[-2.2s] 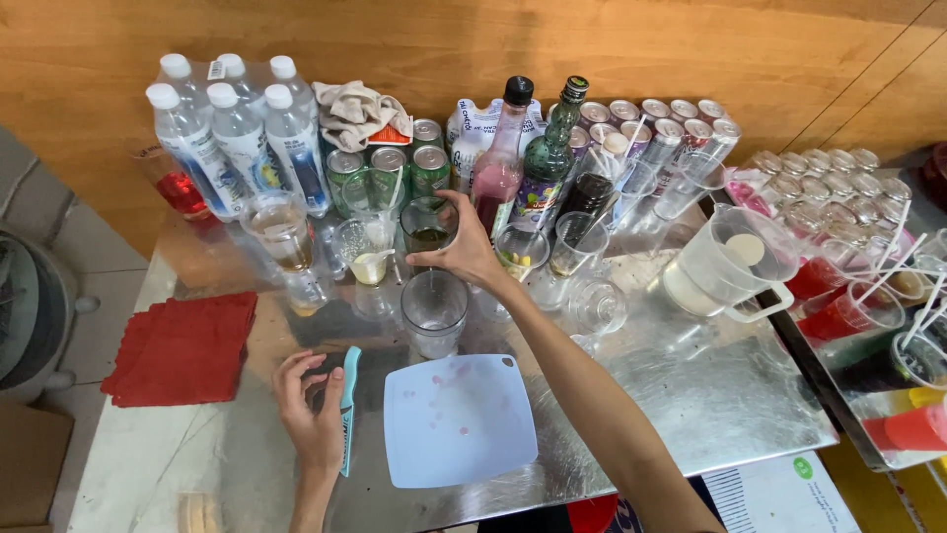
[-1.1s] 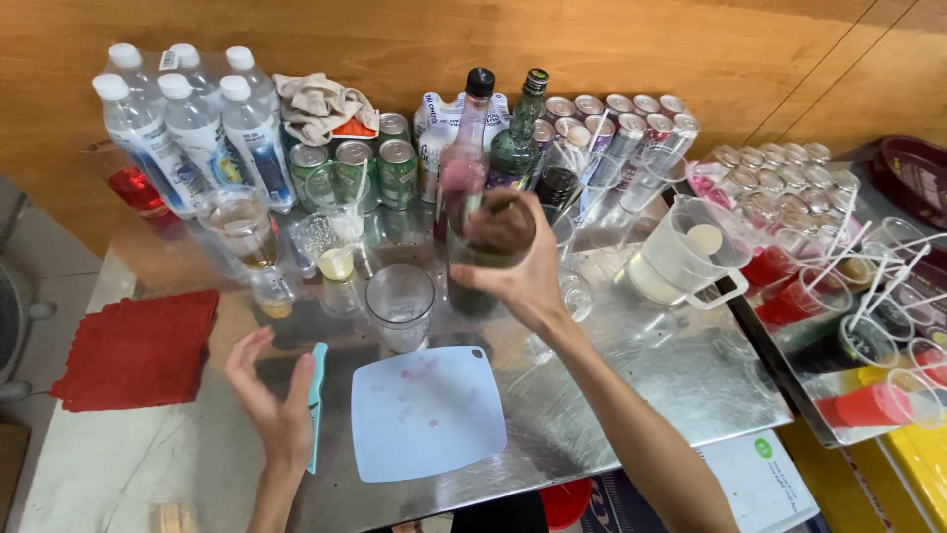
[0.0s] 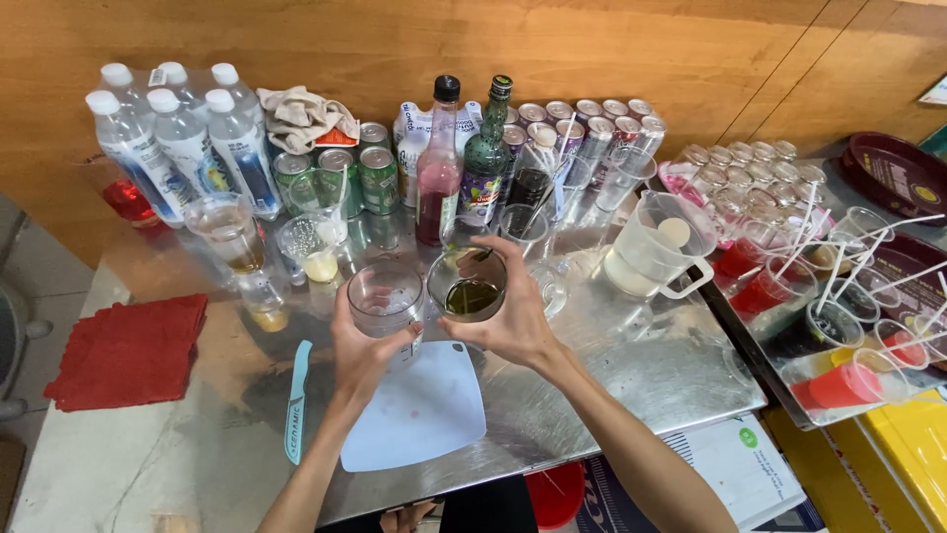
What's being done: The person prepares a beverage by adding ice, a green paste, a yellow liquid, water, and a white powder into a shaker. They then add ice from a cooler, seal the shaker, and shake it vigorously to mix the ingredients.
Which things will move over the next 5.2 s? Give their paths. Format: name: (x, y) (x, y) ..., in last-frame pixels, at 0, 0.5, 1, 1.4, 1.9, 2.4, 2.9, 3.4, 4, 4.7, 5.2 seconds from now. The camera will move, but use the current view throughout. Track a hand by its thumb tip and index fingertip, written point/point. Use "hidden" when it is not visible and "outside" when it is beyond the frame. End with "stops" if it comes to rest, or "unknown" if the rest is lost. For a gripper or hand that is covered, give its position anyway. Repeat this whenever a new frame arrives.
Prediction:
tall glass of dark green liquid: (469, 290) (467, 288) (469, 274) (463, 274) (456, 278) (458, 279) (458, 279) (459, 279) (463, 280) (461, 280) (455, 275)
clear measuring shaker cup: (388, 303) (384, 302) (407, 316) (408, 317) (409, 319) (411, 319) (411, 319) (412, 319) (414, 319) (413, 322) (402, 320)
left hand: (426, 327)/(371, 270) (421, 327)/(369, 264) (435, 352)/(405, 279) (440, 354)/(407, 279) (442, 354)/(408, 280) (443, 354)/(409, 281) (445, 355)/(409, 280) (446, 354)/(411, 281) (448, 355)/(413, 282) (447, 357)/(412, 282) (440, 351)/(403, 277)
right hand: (441, 325)/(478, 237) (436, 320)/(476, 254) (455, 317)/(467, 241) (464, 317)/(456, 245) (465, 319)/(444, 250) (466, 320)/(443, 252) (466, 316)/(442, 252) (468, 318)/(443, 252) (472, 316)/(445, 252) (472, 317)/(443, 252) (452, 320)/(447, 242)

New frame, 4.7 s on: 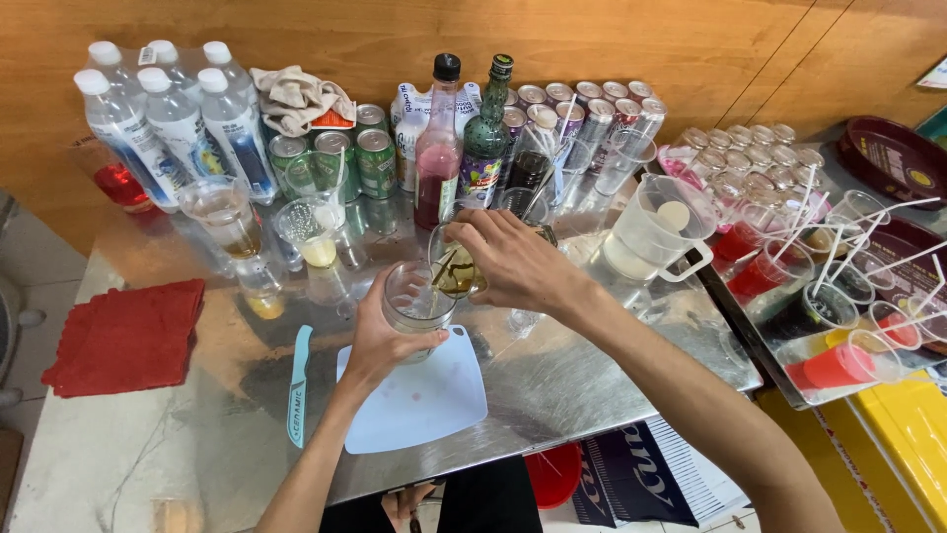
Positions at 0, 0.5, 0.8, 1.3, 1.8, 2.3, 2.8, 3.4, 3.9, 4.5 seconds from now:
tall glass of dark green liquid: (465, 262) (460, 256) (462, 247) (394, 218) (379, 207) stops
clear measuring shaker cup: (417, 303) (407, 302) (387, 304) (343, 315) (330, 323) (365, 318) (415, 304) (410, 314) (451, 317) (428, 321)
clear plastic pitcher: (657, 230) (657, 230) (657, 230) (657, 230) (657, 230) (657, 230) (659, 230) (674, 281) (638, 286) (532, 273)
left hand: (452, 338)/(415, 264) (445, 332)/(406, 259) (423, 333)/(380, 262) (382, 340)/(332, 273) (370, 346)/(321, 282) (395, 337)/(361, 278) (434, 306)/(407, 256) (441, 326)/(405, 263) (485, 351)/(450, 273) (465, 364)/(428, 280)
right hand: (476, 299)/(447, 233) (457, 301)/(452, 223) (427, 269)/(462, 204) (365, 214)/(411, 169) (345, 210)/(391, 157) (474, 191)/(517, 160) (704, 230)/(692, 265) (723, 277)/(711, 317) (700, 267)/(717, 314) (560, 221)/(610, 269)

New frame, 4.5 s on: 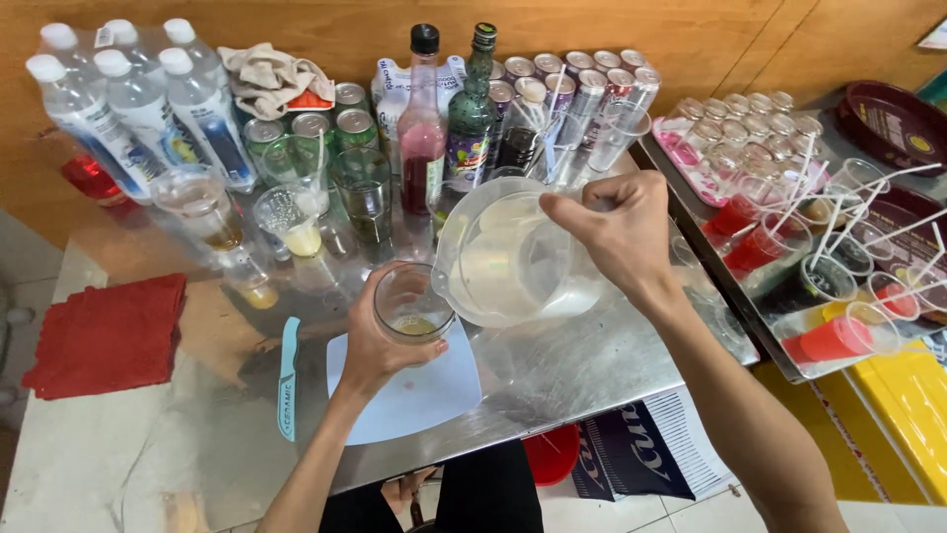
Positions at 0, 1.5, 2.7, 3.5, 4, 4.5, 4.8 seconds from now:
clear measuring shaker cup: (413, 308) (397, 303) (353, 266) (362, 313) (363, 333) stops
clear plastic pitcher: (518, 255) (485, 235) (651, 262) (643, 249) stops
left hand: (452, 351)/(411, 265) (435, 334)/(393, 256) (396, 280)/(327, 231) (410, 336)/(342, 278) (403, 350)/(340, 300) (338, 405)/(275, 376) (330, 407)/(284, 380)
right hand: (545, 199)/(598, 248) (499, 178)/(557, 220) (709, 260)/(690, 293) (715, 283)/(717, 298) (511, 292)/(531, 278) (296, 231)/(312, 261) (289, 223)/(297, 248)

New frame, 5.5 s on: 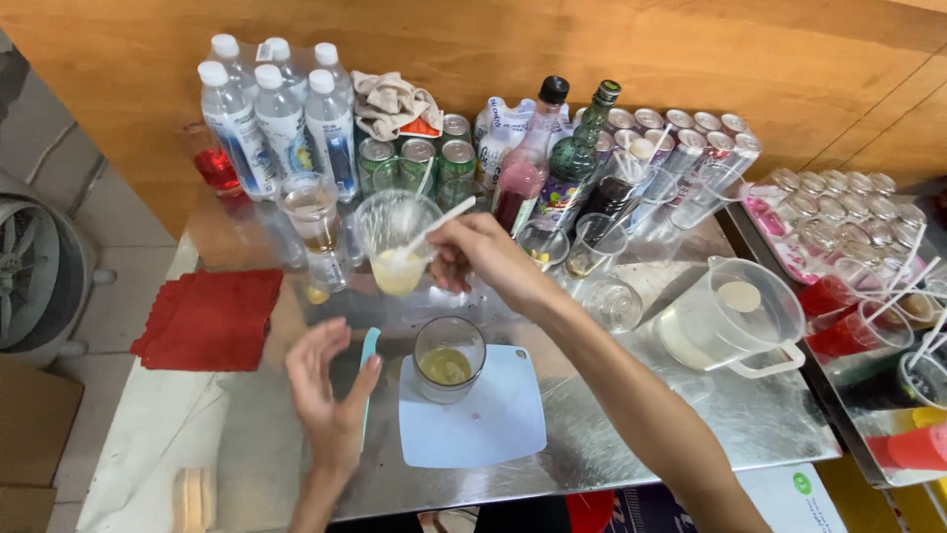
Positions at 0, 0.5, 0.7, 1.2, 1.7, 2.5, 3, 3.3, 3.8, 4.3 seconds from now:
plastic cup of pale yellow liquid: (397, 243) (439, 278) (453, 281) (417, 284) (418, 306) (427, 318) (424, 316) (421, 311) (402, 317) (385, 329)
white plastic spoon: (429, 231) (482, 274) (494, 281) (476, 305) (478, 319) (462, 330) (470, 316) (482, 299) (478, 288) (498, 281)
left hand: (375, 358)/(328, 327) (483, 327)/(456, 259) (486, 330)/(460, 262) (461, 323)/(429, 272) (464, 337)/(426, 287) (463, 338)/(425, 285) (459, 336)/(420, 285) (459, 335)/(420, 285) (443, 344)/(401, 294) (425, 357)/(385, 310)
right hand: (429, 233)/(448, 269) (486, 272)/(497, 282) (511, 253)/(514, 254) (507, 285)/(489, 280) (506, 310)/(489, 306) (490, 331)/(472, 325) (518, 300)/(496, 301) (541, 280)/(516, 284) (541, 271)/(515, 273) (575, 270)/(544, 269)

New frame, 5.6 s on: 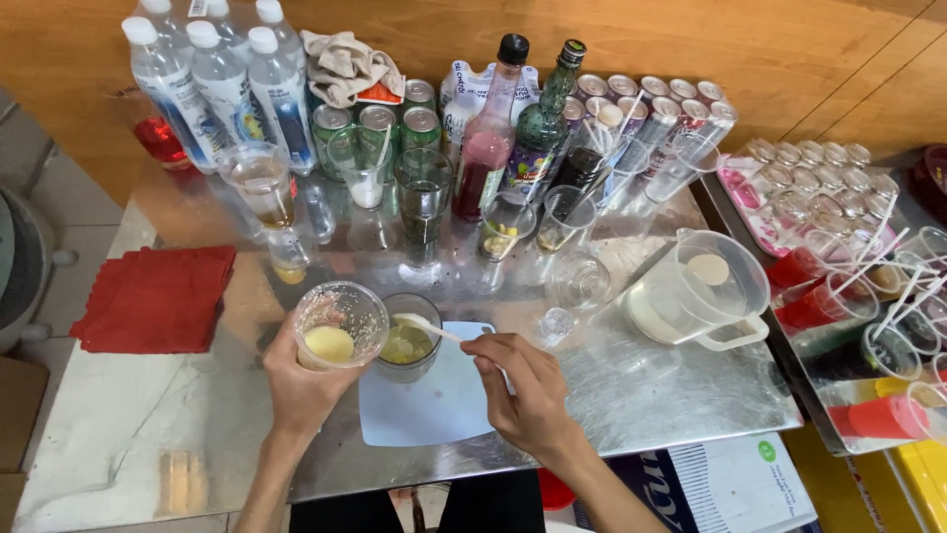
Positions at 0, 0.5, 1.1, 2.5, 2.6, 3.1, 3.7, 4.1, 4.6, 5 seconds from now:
white plastic spoon: (436, 330) (426, 338) (425, 338) (430, 333) (430, 339) (401, 323) (396, 323) (397, 318) (430, 331) (425, 339)
right hand: (482, 358)/(470, 348) (456, 351)/(447, 345) (450, 343)/(445, 338) (462, 341)/(453, 340) (458, 340)/(453, 340) (452, 327)/(437, 323) (444, 316)/(427, 314) (445, 309)/(429, 306) (462, 337)/(456, 333) (440, 341)/(443, 342)

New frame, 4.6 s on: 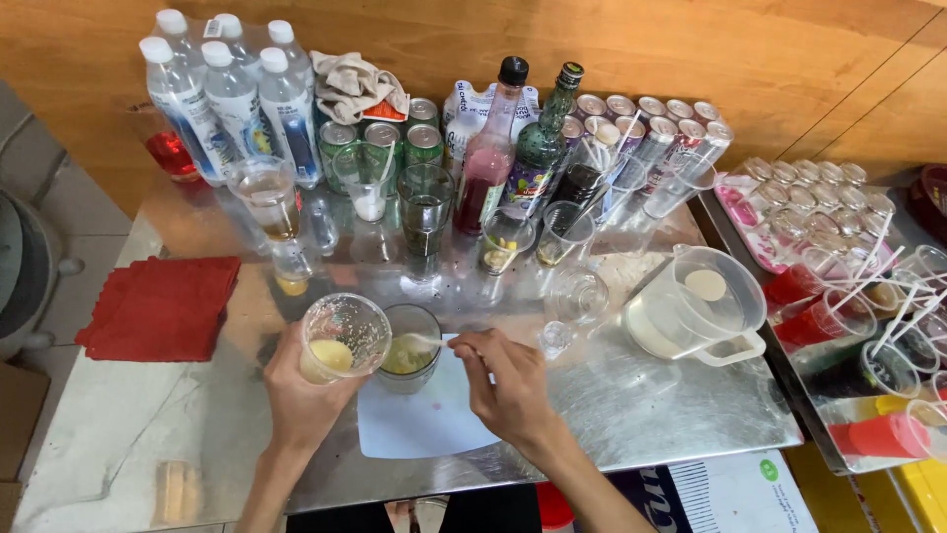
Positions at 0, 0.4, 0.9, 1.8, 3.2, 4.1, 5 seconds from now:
plastic cup of pale yellow liquid: (342, 339) (343, 341) (343, 343) (344, 342) (315, 318) (353, 224) (361, 232)
white plastic spoon: (431, 341) (426, 348) (430, 350) (459, 315) (350, 320) (379, 204) (381, 219)
left hand: (376, 363)/(332, 321) (374, 360)/(332, 321) (376, 361)/(331, 321) (376, 358)/(333, 321) (359, 331)/(310, 287) (383, 235)/(330, 215) (433, 377)/(372, 301)
right hand: (461, 347)/(456, 344) (440, 351)/(443, 352) (449, 347)/(452, 352) (508, 306)/(488, 306) (382, 341)/(393, 294) (492, 427)/(483, 430) (500, 431)/(489, 434)

